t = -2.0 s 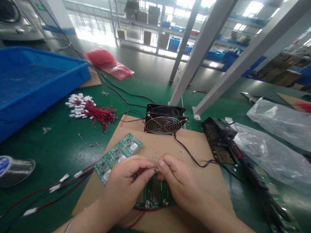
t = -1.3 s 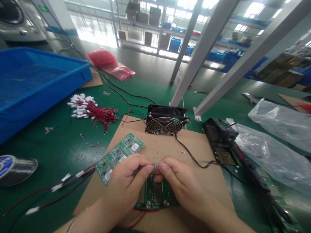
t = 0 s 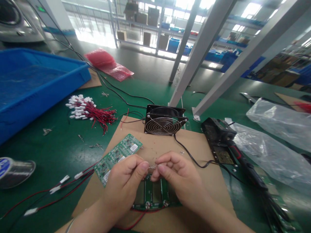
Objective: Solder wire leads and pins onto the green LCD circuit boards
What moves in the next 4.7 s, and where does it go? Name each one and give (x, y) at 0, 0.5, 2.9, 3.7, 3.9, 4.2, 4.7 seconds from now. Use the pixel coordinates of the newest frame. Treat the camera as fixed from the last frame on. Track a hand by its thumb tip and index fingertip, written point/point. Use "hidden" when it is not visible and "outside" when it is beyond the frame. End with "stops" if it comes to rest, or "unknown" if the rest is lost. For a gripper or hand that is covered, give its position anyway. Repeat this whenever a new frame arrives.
green three-LCD circuit board panel with wire leads: (152, 194) (152, 194) (152, 194) (153, 202) (153, 200) (154, 204) (149, 200)
small metal pin strip: (153, 167) (153, 165) (192, 165) (200, 181) (200, 180) (180, 170) hidden
left hand: (146, 161)/(147, 176) (150, 165)/(153, 162) (69, 155)/(67, 155) (166, 187)/(165, 185) (168, 183)/(168, 164) (154, 173)/(164, 171) (152, 174)/(158, 160)
right hand: (156, 165)/(156, 164) (160, 170)/(154, 173) (197, 166)/(189, 161) (202, 182)/(198, 176) (203, 182)/(198, 177) (183, 172)/(179, 171) (168, 171)/(161, 168)

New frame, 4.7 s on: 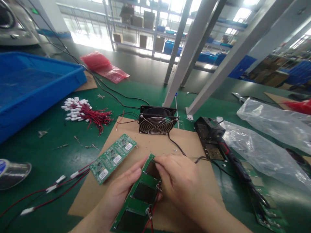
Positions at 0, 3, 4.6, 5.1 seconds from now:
green three-LCD circuit board panel with wire leads: (142, 194) outside hidden hidden
left hand: (145, 170)/(151, 157) outside/(6, 191) unknown
right hand: (159, 166)/(153, 164) (62, 125)/(69, 122) unknown

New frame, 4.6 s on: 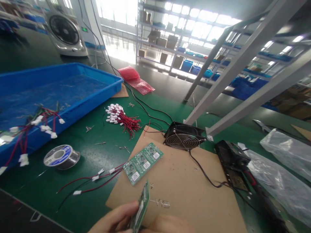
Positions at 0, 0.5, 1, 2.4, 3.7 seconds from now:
green three-LCD circuit board panel with wire leads: hidden hidden hidden (172, 188) (173, 180)

